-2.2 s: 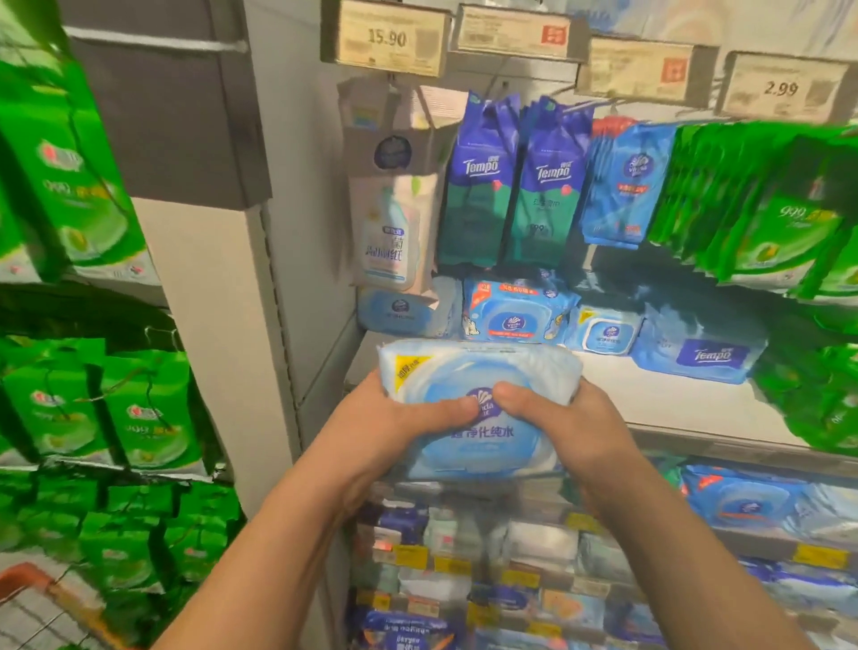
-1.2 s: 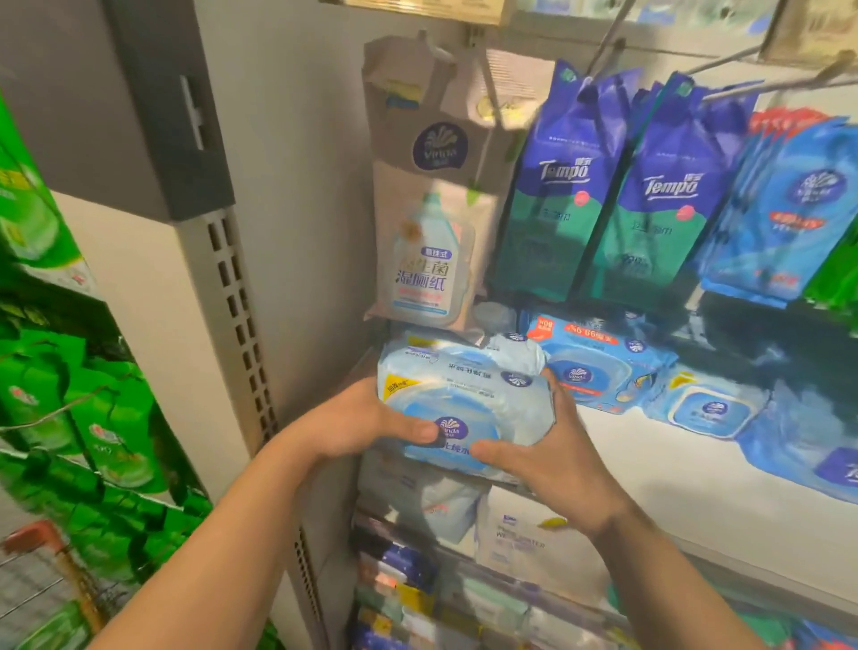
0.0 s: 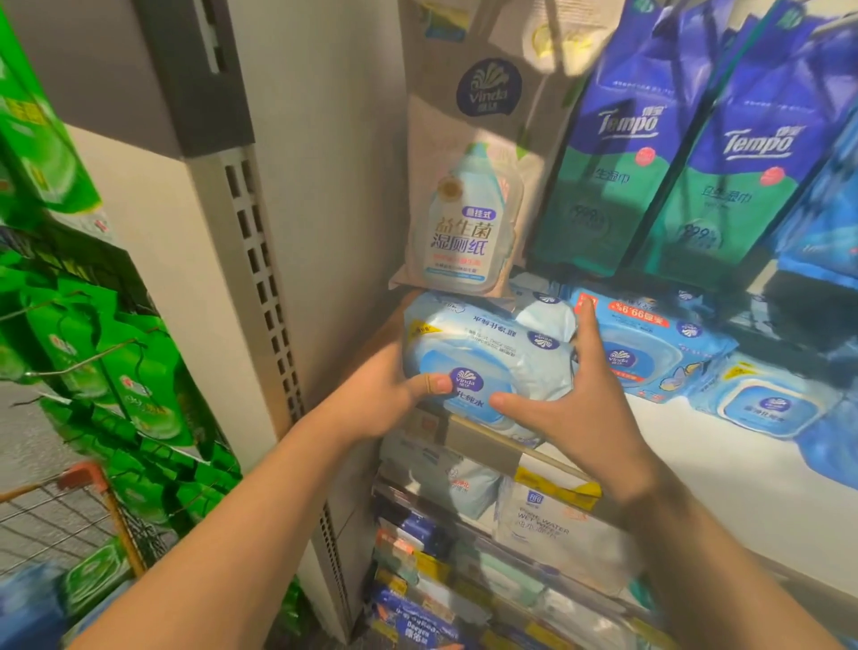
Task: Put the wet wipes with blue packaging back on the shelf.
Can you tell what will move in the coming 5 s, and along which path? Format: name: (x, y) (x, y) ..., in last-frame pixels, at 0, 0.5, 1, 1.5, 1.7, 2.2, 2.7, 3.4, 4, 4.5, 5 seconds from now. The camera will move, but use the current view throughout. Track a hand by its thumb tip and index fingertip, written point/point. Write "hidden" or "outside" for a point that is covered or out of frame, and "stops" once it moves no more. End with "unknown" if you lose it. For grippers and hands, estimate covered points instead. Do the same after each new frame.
large pale blue Vinda wipes pack: (485, 365) (490, 362) (470, 360) (451, 356) (451, 367) stops
blue Tempo wipes pack: (27, 610) (27, 610) (27, 610) (27, 610) (27, 610) (27, 610) (27, 610) (27, 610) (27, 610) (27, 610) (19, 629)
left hand: (457, 374)/(458, 338) (461, 370)/(463, 352) (438, 373)/(409, 386) (437, 400)/(389, 376) (450, 436)/(379, 374) (375, 570)/(282, 477) outside outside outside outside outside
right hand: (491, 403)/(581, 297) (494, 402)/(550, 300) (459, 419)/(532, 332) (461, 422)/(492, 387) (479, 447)/(510, 419) (422, 536)/(482, 442) outside/(98, 649) outside outside outside/(7, 578) outside/(32, 601)

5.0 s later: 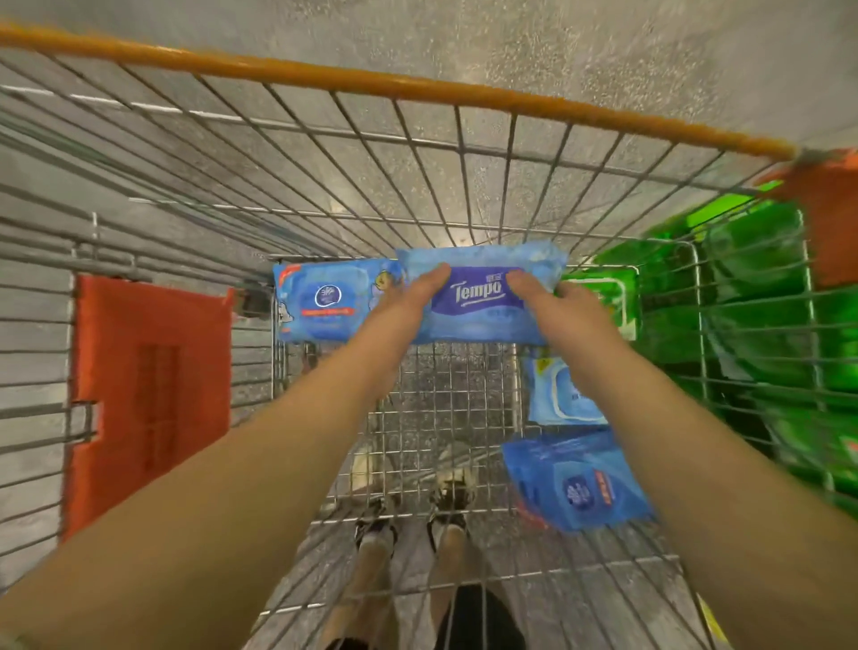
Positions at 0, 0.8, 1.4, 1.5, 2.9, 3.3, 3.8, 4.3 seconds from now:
blue Tempo wipes pack: (480, 293) (468, 337) (465, 349) (460, 351) hidden hidden hidden hidden
left hand: (455, 267)/(449, 278) (442, 311)/(437, 314) (418, 315)/(440, 330) (421, 321)/(438, 334) unknown
right hand: (513, 272)/(526, 291) (474, 325)/(481, 332) (465, 338)/(472, 332) (457, 342)/(473, 334) unknown

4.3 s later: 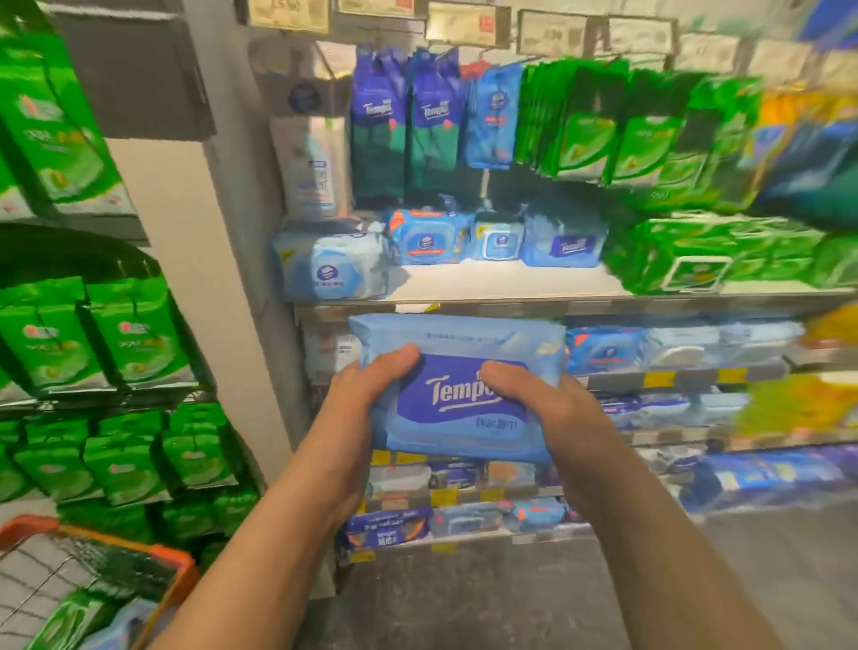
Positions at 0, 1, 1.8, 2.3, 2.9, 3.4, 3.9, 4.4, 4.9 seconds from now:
blue Tempo wipes pack: (460, 387) (549, 273) (606, 248) (603, 248) (602, 259) (603, 259) (604, 236) (577, 212) (591, 216)
left hand: (423, 357)/(433, 348) (533, 263)/(536, 255) (610, 245)/(580, 234) (594, 259)/(567, 244) (603, 268)/(579, 247) (598, 274)/(591, 255) (596, 234)/(579, 238) (545, 202)/(568, 202) (549, 196)/(563, 208)
right hand: (484, 377)/(472, 363) (562, 255)/(563, 264) (622, 251)/(613, 246) (613, 249)/(610, 241) (612, 268)/(617, 254) (614, 265)/(619, 244) (615, 220)/(617, 224) (587, 229)/(590, 217) (595, 215)/(611, 212)

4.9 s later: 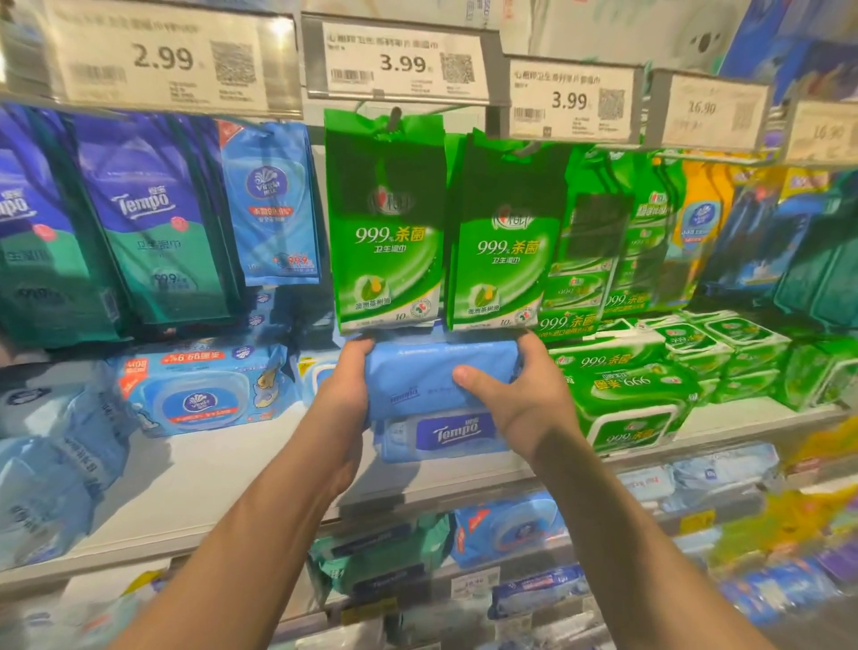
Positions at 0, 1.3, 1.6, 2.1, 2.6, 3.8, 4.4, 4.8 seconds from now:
blue Tempo wipes pack: (440, 377) (457, 364) (462, 367) (460, 369) hidden hidden hidden hidden
left hand: (370, 338)/(394, 360) (391, 343)/(419, 361) (386, 362)/(396, 358) (182, 599)/(131, 529) unknown
right hand: (450, 370)/(484, 354) (479, 396)/(517, 333) (472, 422)/(518, 376) (300, 574)/(334, 516) outside unknown

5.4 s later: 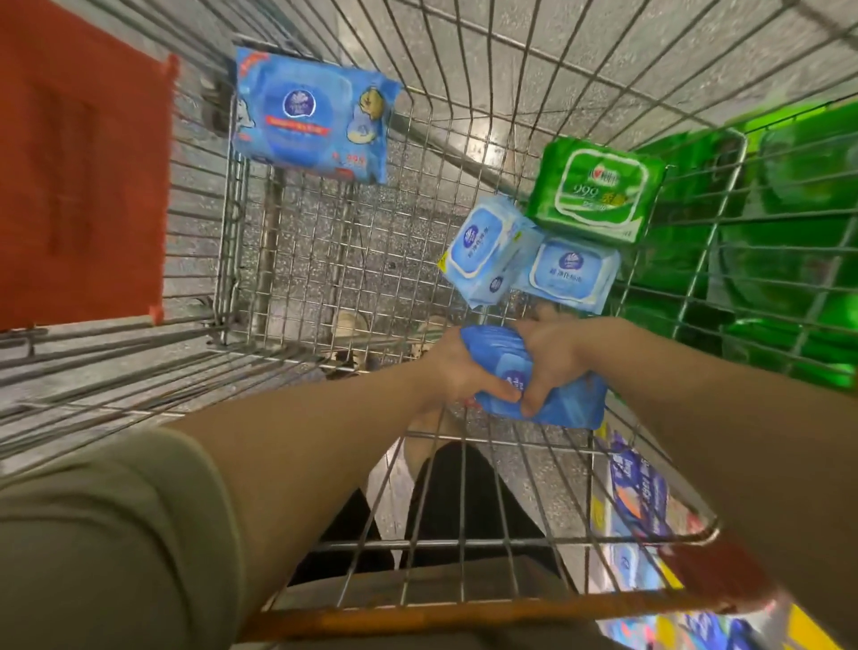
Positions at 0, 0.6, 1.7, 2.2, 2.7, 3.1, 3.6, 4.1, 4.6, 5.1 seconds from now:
bunch of slim blue Vinda wipes packets: (530, 379) (527, 383) (591, 307) hidden hidden hidden hidden hidden hidden hidden
left hand: (508, 403)/(508, 365) (505, 402)/(498, 361) (561, 145)/(576, 188) unknown
right hand: (519, 425)/(510, 340) (513, 419)/(517, 346) (584, 360)/(494, 268) unknown

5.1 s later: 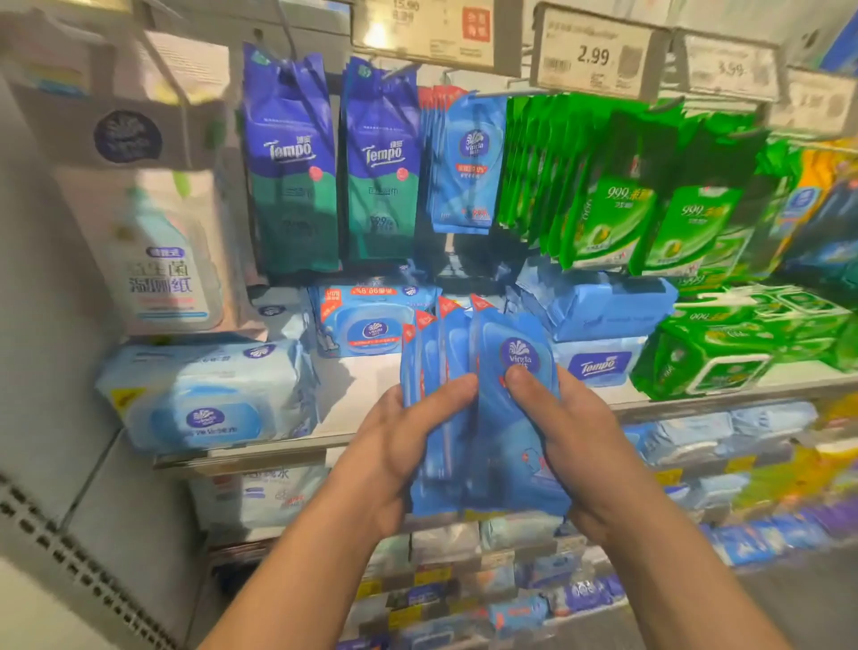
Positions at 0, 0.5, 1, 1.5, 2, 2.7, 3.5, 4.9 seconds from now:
bunch of slim blue Vinda wipes packets: (480, 413) (503, 362) (469, 320) (432, 305) (414, 299) (399, 304) (407, 315) (419, 306)
slim blue Vinda wipes packet: hidden hidden (563, 251) (551, 186) (514, 181) (479, 169) (482, 151) (482, 151)
slim blue Vinda wipes packet: hidden hidden hidden hidden hidden hidden (451, 296) (527, 189)
left hand: (488, 387)/(485, 375) (505, 349)/(507, 334) (470, 305)/(489, 294) (421, 276)/(453, 264) (402, 276)/(426, 262) (390, 281)/(409, 271) (423, 278)/(427, 278) (424, 288)/(435, 277)
right hand: (508, 369)/(490, 357) (526, 310)/(510, 322) (557, 235)/(541, 224) (562, 166)/(548, 161) (515, 219)/(504, 244) (478, 194)/(471, 215) (448, 283)/(431, 295) (529, 234)/(513, 263)

